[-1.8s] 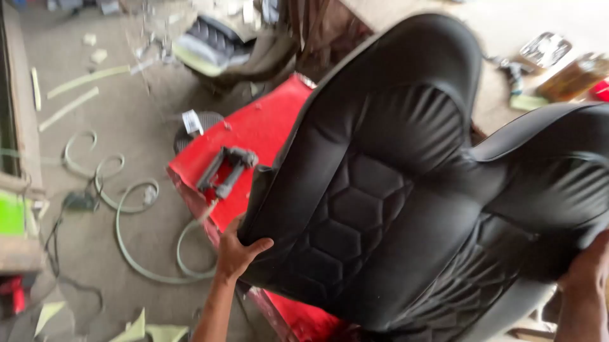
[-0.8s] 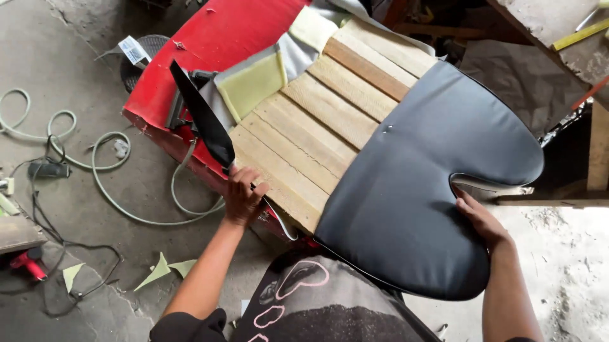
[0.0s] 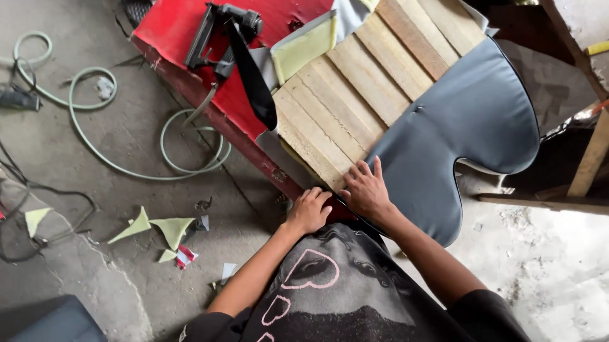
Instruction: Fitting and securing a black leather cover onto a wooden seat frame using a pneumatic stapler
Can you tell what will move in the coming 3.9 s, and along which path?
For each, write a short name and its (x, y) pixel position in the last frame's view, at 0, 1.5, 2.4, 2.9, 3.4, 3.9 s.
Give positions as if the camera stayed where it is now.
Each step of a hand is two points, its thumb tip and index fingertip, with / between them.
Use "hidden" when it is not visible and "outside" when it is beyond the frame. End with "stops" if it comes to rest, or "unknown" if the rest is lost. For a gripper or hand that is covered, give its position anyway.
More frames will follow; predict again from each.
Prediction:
left hand: (331, 208)/(331, 193) (335, 196)/(331, 199) (335, 206)/(333, 202) (339, 204)/(336, 202) (335, 205)/(333, 192) (315, 200)/(312, 190)
right hand: (341, 194)/(347, 177) (342, 206)/(338, 199) (340, 206)/(341, 198) (345, 206)/(345, 198) (343, 204)/(341, 199) (332, 204)/(332, 190)

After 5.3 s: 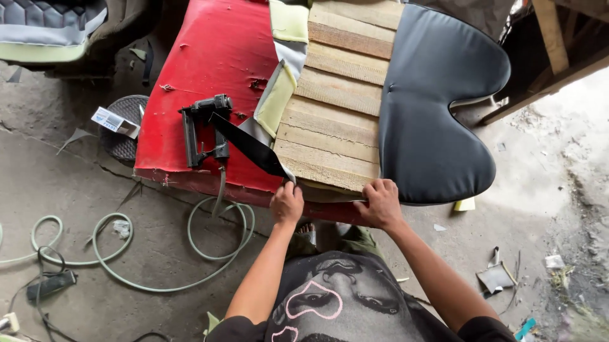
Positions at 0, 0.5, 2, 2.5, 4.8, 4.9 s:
left hand: (297, 188)/(293, 191) (305, 190)/(305, 193) (316, 201)/(322, 220) (319, 178)/(329, 191) (301, 164)/(296, 165) (301, 164)/(295, 165)
right hand: (356, 204)/(365, 196) (321, 203)/(317, 174) (310, 166)/(318, 143) (327, 161)/(333, 159) (319, 174)/(338, 161) (315, 174)/(336, 167)

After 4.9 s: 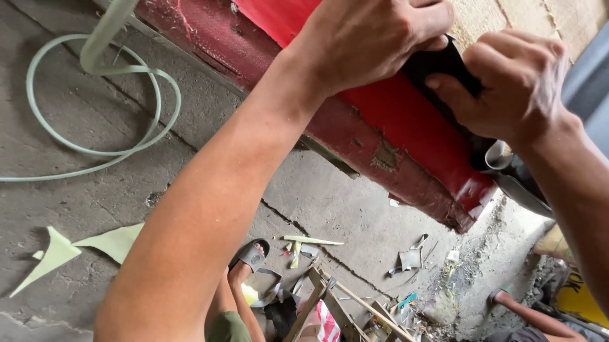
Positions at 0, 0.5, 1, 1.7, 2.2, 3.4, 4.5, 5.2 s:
pneumatic stapler: outside outside outside outside outside (463, 125) (411, 230) (419, 103)
left hand: (444, 31)/(424, 28) (459, 13)/(434, 19) (461, 15)/outside outside outside (455, 188)/(446, 200) (414, 285)/(376, 239) (423, 175)/(395, 149)
right hand: (431, 81)/(485, 88) (462, 51)/(508, 83) (458, 42)/(497, 35) (444, 50)/(436, 35) (432, 64)/(433, 40) (430, 88)/(414, 46) (394, 37)/(405, 30) outside

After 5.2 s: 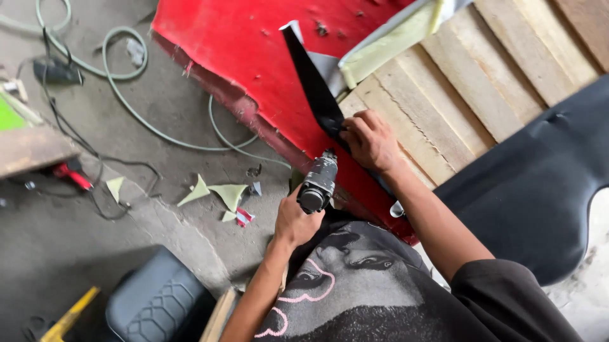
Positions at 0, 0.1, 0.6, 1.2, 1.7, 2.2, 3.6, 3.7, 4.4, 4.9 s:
pneumatic stapler: (318, 183) (319, 176) (326, 169) (261, 146) (240, 76) (250, 84) (250, 84) (250, 84) (250, 84) hidden
left hand: (317, 209)/(317, 195) (316, 203)/(317, 195) (320, 195)/(316, 196) (266, 171)/(253, 153) (276, 102)/(247, 68) (386, 223)/(394, 217) (383, 210)/(393, 211) (392, 215)/(405, 219) (414, 202)/(421, 194) (427, 183)/(418, 179)
right hand: (342, 129)/(345, 125) (343, 129)/(344, 126) (351, 124)/(350, 123) (377, 107)/(370, 97) (406, 230)/(415, 204) (406, 224)/(404, 212) (411, 228)/(405, 231) (411, 231)/(405, 234) (411, 210)/(424, 208) (416, 204)/(433, 209)

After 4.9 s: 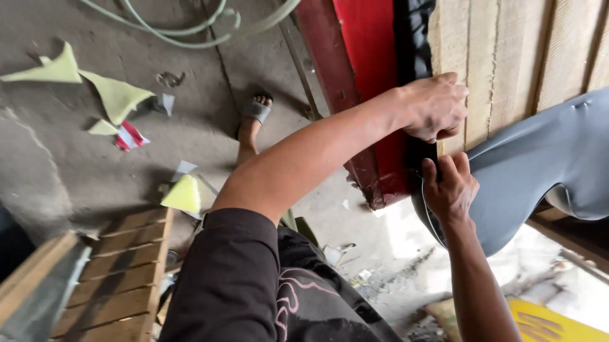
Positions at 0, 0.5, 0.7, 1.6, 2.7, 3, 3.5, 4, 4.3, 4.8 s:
pneumatic stapler: hidden hidden hidden outside (382, 150) (392, 160) (388, 139) outside outside outside
left hand: (435, 141)/(431, 134) (446, 106)/(434, 123) (443, 114)/(439, 120) outside (388, 188)/(383, 197) (398, 198)/(393, 202) (389, 176)/(387, 173) outside outside (378, 28)/outside
right hand: (426, 160)/(437, 170) (442, 147)/(440, 164) (436, 144)/(436, 156) (424, 153)/(462, 134) (425, 148)/(467, 132) (435, 154)/(461, 132) (425, 156)/(448, 133) (396, 170)/(414, 158) (400, 175)/(398, 165) (400, 172)/(405, 168)

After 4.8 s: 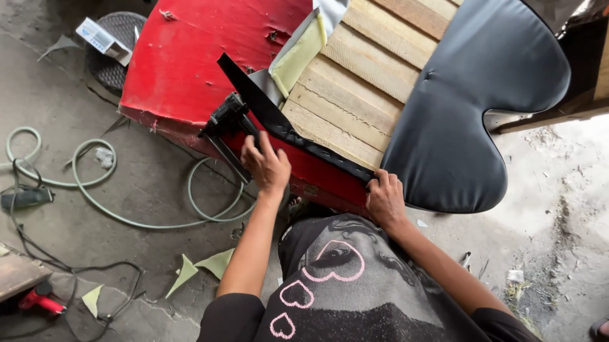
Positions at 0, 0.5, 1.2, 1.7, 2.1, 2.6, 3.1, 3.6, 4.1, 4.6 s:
pneumatic stapler: (231, 131) (239, 141) stops
left hand: (279, 151)/(263, 133) (354, 196)/(363, 187) (367, 194)/(362, 200) (368, 192)/(370, 191) (370, 188)/(366, 181) (355, 166)/(360, 164) (370, 165)/(370, 162) (370, 156)/(375, 159) (368, 160)/(371, 157) (328, 154)/(327, 152)
right hand: (372, 193)/(372, 189) (364, 208)/(369, 210) (380, 195)/(383, 189) (382, 194)/(366, 171) (382, 193)/(376, 180) (378, 189)/(386, 178) (374, 185)/(383, 177) (375, 175)/(391, 172) (375, 175)/(383, 166) (369, 185)/(365, 151)

